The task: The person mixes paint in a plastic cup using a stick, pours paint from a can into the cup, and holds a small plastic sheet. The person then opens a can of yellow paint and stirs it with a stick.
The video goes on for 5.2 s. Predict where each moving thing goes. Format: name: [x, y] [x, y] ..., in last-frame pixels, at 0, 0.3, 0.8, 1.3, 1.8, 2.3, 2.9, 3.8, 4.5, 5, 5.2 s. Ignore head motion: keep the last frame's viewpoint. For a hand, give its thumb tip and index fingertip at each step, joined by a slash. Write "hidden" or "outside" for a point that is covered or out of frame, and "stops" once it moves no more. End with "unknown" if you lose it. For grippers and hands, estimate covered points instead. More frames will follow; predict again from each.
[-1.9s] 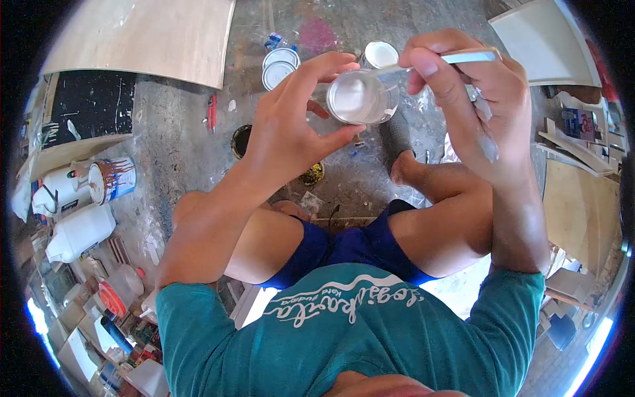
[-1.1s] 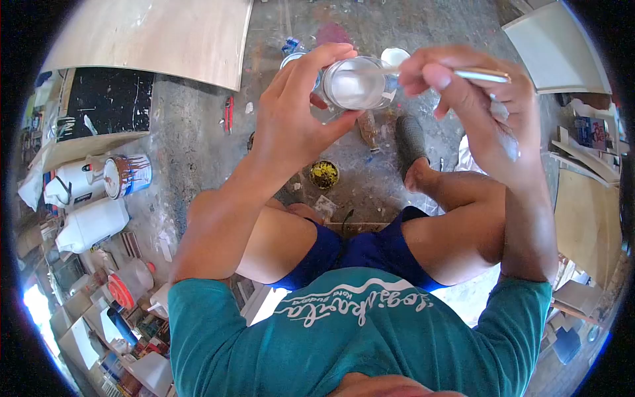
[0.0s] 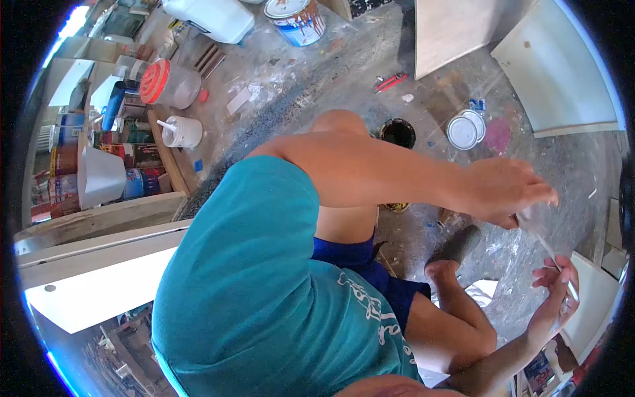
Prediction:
clear plastic cup: [527, 214] [528, 206] [528, 209] [529, 216] [540, 207] [521, 145] [355, 71] [276, 63] stops
pale wooden stirring stick: [551, 255] [551, 261] [547, 260] [553, 259] [573, 252] hidden [237, 101] [127, 113] [162, 85] [187, 71] [194, 66]
small whitish plastic sheet: [238, 101] [238, 101] [238, 101] [238, 101] [238, 101] [238, 101] [238, 101] [238, 101] [232, 85] [247, 56] [249, 55]
left hand: [514, 226]/[547, 204] [517, 224]/[552, 198] [516, 221]/[553, 202] [514, 228]/[551, 207] [526, 220]/[562, 196] [501, 160]/[558, 132] [359, 91]/[338, 43] [282, 76]/[255, 60] [230, 88]/[225, 83] [243, 59]/[241, 55] [242, 57]/[241, 53]
right hand: [571, 266]/[558, 254] [564, 264]/[555, 254] [562, 261]/[555, 251] [565, 266]/[559, 255] [579, 260]/[574, 250] [591, 198]/[581, 209] [368, 47]/[366, 53] [279, 47]/[283, 49] [289, 17]/[288, 28] [290, 8]/[290, 19] [292, 5]/[288, 15]

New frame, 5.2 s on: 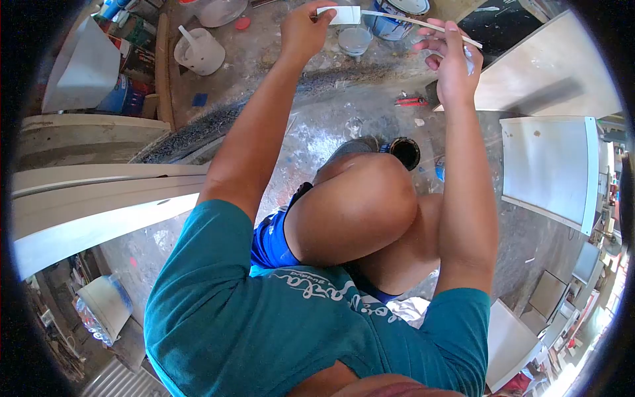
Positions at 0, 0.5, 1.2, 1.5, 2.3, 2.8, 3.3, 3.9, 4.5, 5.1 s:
pale wooden stirring stick: [422, 24] [412, 13] [397, 42] [403, 47] hidden hidden [435, 64] stops
small whitish plastic sheet: [339, 15] [333, 23] outside hidden hidden [608, 285] [580, 326] [576, 341] [574, 345] [584, 335]
left hand: [331, 11]/[329, 6] [329, 19]/[327, 11] outside unknown
right hand: [449, 22]/[428, 21] [436, 15]/[417, 13] [390, 57]/[392, 44] [391, 50]/[390, 48] [426, 95]/[437, 97] [462, 173]/[463, 165] [460, 178]/[461, 180] [459, 180]/[463, 178] [464, 183]/[466, 183] [472, 186]/[473, 183]

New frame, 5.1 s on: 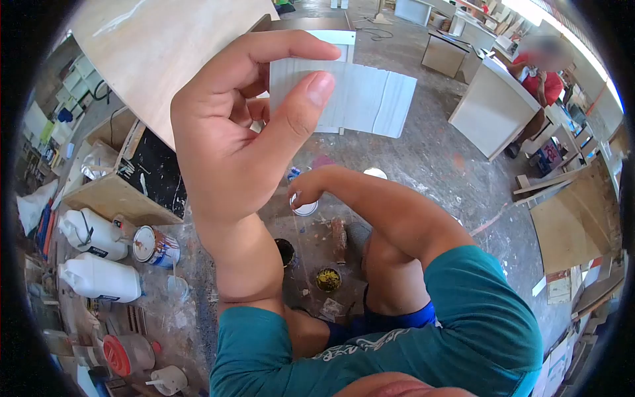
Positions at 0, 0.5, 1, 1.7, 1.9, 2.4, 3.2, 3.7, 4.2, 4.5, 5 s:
small whitish plastic sheet: [343, 97] [228, 89] [214, 88] [215, 87] [215, 87] [215, 87] [217, 87] [226, 85] stops
left hand: [323, 85]/[318, 48] [211, 81]/[185, 26] [188, 90]/[129, 33] [191, 79]/[142, 27] unknown

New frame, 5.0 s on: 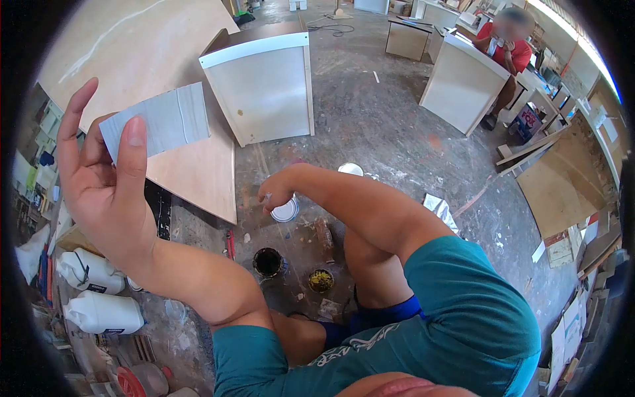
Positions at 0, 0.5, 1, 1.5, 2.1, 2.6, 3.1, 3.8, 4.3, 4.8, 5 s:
small whitish plastic sheet: [156, 121] [161, 121] [166, 118] [108, 264] [112, 260] [227, 258] [326, 247] [231, 364] [187, 350] stops
left hand: [135, 122]/[100, 83] [139, 121]/[106, 81] [145, 116]/[114, 76] [95, 256]/[51, 204] [104, 257]/[64, 209] [165, 296]/[129, 320] [321, 249]/[341, 218] [228, 370]/[212, 368] [195, 357]/[185, 359] [174, 337]/[156, 344] [154, 302]/[135, 305]
right hand: [266, 215]/[263, 203] [266, 215]/[262, 201] [267, 214]/[263, 201] [266, 215]/[263, 202] [267, 214]/[264, 200] [268, 214]/[263, 201] [267, 213]/[267, 207] [244, 216]/[222, 226] [250, 212]/[233, 221] [254, 208]/[238, 210] [258, 208]/[239, 210]

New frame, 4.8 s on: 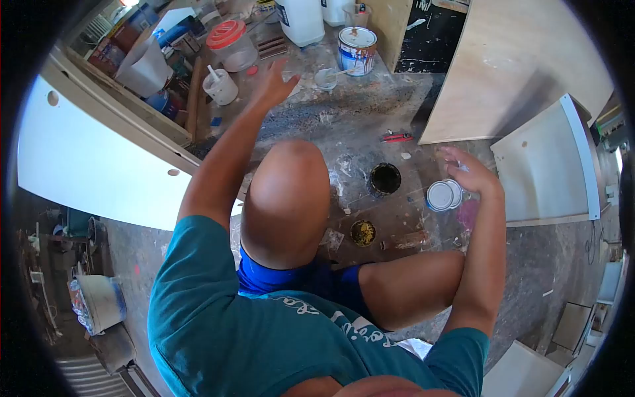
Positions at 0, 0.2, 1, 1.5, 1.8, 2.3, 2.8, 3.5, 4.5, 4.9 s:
yellow paint can with blue label: [264, 8] [264, 8] [264, 8] [265, 5] [263, 5] hidden hidden [417, 134] [474, 251] [468, 262]
round metal lid with yellow-stained underside: hidden hidden hidden hidden hidden hidden hidden [404, 60] [488, 265] [492, 271]
left hand: [297, 78]/[285, 59] [334, 56]/[324, 36] [270, 22]/[259, 17] [269, 7]/[251, 7] [270, 8]/[250, 6] [290, 5]/outside [309, 15]/[292, 2] [382, 128]/[389, 59] [441, 270]/[498, 230] [434, 267]/[489, 233]
right hand: [450, 169]/[445, 150] [451, 174]/[447, 152] [466, 183]/[465, 162] [458, 201]/[459, 191] [468, 214]/[471, 210] [469, 222]/[476, 220] [464, 222]/[479, 209] [519, 287]/[540, 266] [462, 285]/[480, 274] [475, 290]/[489, 284]

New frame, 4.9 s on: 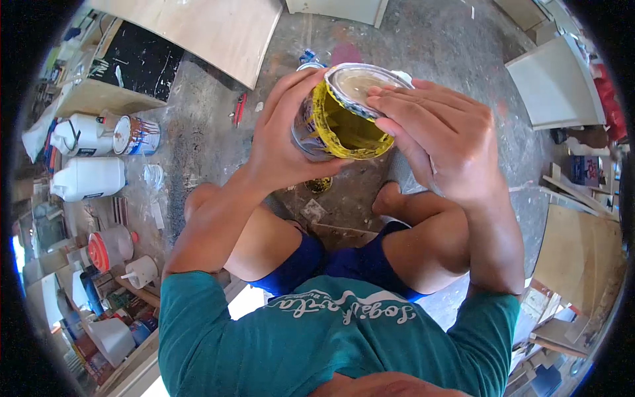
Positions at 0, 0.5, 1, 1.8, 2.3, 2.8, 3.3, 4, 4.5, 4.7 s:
yellow paint can with blue label: [342, 121] [351, 132] [365, 179] [372, 191] [310, 131] [288, 101] [310, 117] [291, 94] [294, 100] [293, 103]
round metal lid with yellow-stained underside: [367, 91] [373, 93] [401, 113] [401, 105] [407, 106] [340, 130] [340, 130] [340, 130] [340, 130] hidden
thin yellow-coated stick: hidden hidden hidden hidden [323, 141] [308, 113] [324, 104] [370, 103] [320, 120] [315, 128]
left hand: [343, 155]/[324, 73] [336, 165]/[333, 84] [358, 192]/[350, 109] [341, 227]/[362, 136] [324, 170]/[279, 86] [307, 131]/[248, 70] [322, 146]/[281, 81] [310, 131]/[257, 66] [314, 132]/[259, 70] [313, 133]/[257, 72]
right hand: [385, 126]/[384, 103] [403, 111]/[403, 102] [410, 84]/[422, 99] [422, 60]/[408, 71] [413, 82]/[417, 82] [369, 137]/[363, 113] [360, 114]/[353, 97] [388, 104]/[388, 89] [344, 119]/[344, 108] [344, 134]/[343, 121]

